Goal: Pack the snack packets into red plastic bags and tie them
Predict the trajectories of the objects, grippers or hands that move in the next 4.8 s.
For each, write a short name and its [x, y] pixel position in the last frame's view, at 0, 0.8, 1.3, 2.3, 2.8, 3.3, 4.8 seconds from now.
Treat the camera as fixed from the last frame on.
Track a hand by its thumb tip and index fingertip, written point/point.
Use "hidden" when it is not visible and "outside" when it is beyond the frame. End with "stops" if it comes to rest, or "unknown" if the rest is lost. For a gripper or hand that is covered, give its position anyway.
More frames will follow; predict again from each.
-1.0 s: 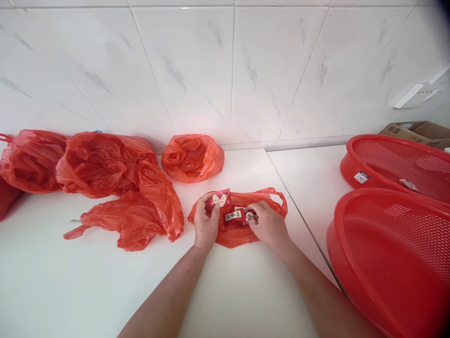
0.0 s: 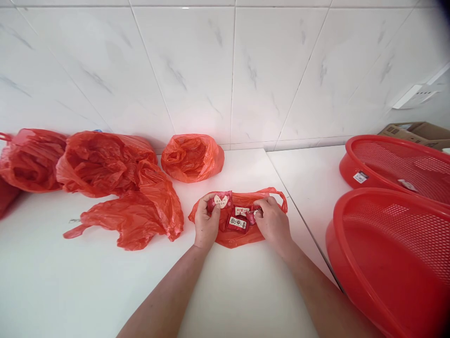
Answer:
red snack packet with round label: [255, 216] [254, 215] [251, 214] [241, 210] [253, 214] [253, 211] [249, 213]
right hand: [261, 212]/[254, 208] [259, 208]/[253, 205] [248, 212]/[245, 205] [242, 213]/[240, 204] [255, 217]/[249, 211] [254, 212]/[251, 209] [245, 222]/[242, 208]

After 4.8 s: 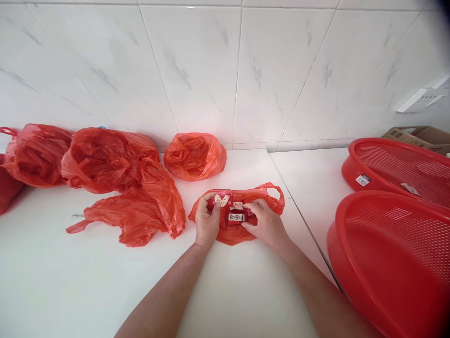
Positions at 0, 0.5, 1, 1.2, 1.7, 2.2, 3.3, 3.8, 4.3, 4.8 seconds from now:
right hand: [246, 222]/[243, 208] [259, 207]/[257, 210] [250, 220]/[254, 226] [250, 225]/[253, 226] [250, 225]/[253, 226] [249, 225]/[250, 221] [248, 224]/[250, 221] [248, 225]/[250, 221] [258, 219]/[259, 228] [252, 229]/[253, 235]

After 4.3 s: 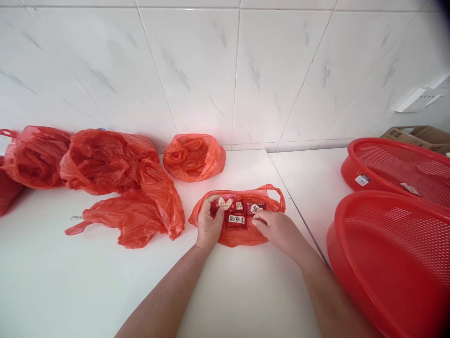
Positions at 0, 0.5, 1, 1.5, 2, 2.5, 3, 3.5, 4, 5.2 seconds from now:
red plastic bag: [237, 233] [236, 233] [236, 234] [236, 233] [234, 232] [236, 228] [238, 221] [240, 212] [237, 252] [256, 244]
red snack packet with heart label: [225, 203] [223, 202] [222, 205] [221, 207] [221, 210] [220, 214] [218, 221] hidden hidden hidden
red snack packet with round label: [257, 207] [257, 207] [257, 207] [257, 207] [253, 210] [257, 212] [259, 219] hidden hidden hidden
left hand: [222, 206]/[221, 197] [218, 207]/[219, 196] [218, 207]/[219, 200] [221, 207]/[223, 200] [223, 211]/[227, 205] [210, 221]/[201, 204] [194, 214]/[186, 200] [168, 165]/[156, 133] [185, 149]/[164, 92] [221, 193]/[219, 208]
right hand: [257, 219]/[258, 229] [251, 230]/[252, 235] [251, 232]/[253, 234] [252, 226]/[253, 225] [258, 211]/[254, 210] [268, 202]/[281, 187] [284, 195]/[284, 203] [351, 116]/[337, 130] [355, 152]/[292, 142] [270, 185]/[234, 207]

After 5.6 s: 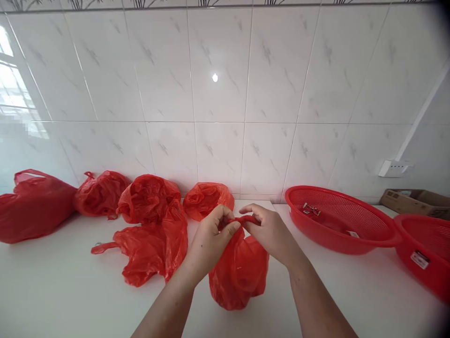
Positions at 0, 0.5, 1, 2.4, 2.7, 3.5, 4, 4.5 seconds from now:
red plastic bag: [238, 270] [243, 267] [249, 278] [42, 295] stops
red plastic bag: [176, 239] [176, 239] [176, 239] [195, 241] [215, 271] [243, 263] [240, 285] [231, 289]
red plastic bag: [142, 253] [142, 253] [142, 253] [161, 242] [167, 229] [175, 234] [185, 242] [185, 242]
left hand: [236, 222]/[232, 226] [229, 242]/[232, 251] [251, 324]/[249, 284] [171, 267]/[166, 243] [183, 241]/[175, 228] [200, 242]/[190, 227] [219, 262]/[220, 242] [214, 260]/[214, 259]
right hand: [245, 221]/[239, 215] [251, 215]/[244, 209] [248, 229]/[245, 231] [188, 288]/[192, 277] [233, 302]/[239, 306] [260, 261]/[257, 245] [257, 277]/[249, 278] [243, 271]/[246, 278]

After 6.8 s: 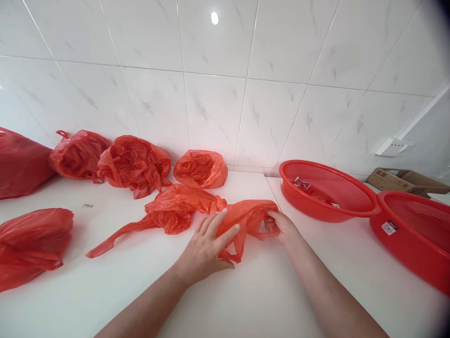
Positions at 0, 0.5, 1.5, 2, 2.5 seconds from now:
red plastic bag: [246, 223] [231, 233] [238, 229] [240, 227] [254, 230]
left hand: [227, 251]/[236, 225] [198, 214]/[197, 221] [198, 221]/[199, 219] [238, 260]/[250, 265] [220, 241]/[227, 235]

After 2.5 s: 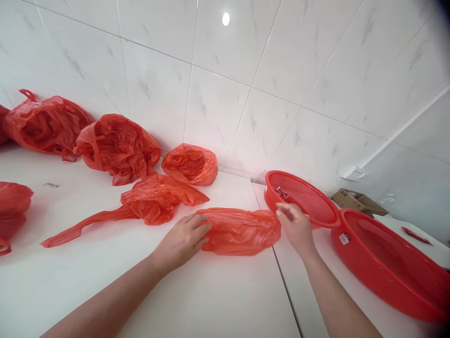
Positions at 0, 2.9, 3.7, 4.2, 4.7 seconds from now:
red plastic bag: [239, 231] [225, 224] stops
orange-red snack packet: hidden [292, 191] [215, 224] stops
left hand: [205, 238]/[213, 233] [191, 217]/[187, 206] [193, 216]/[191, 208] stops
right hand: [273, 217]/[270, 211] [290, 200]/[288, 192] unknown

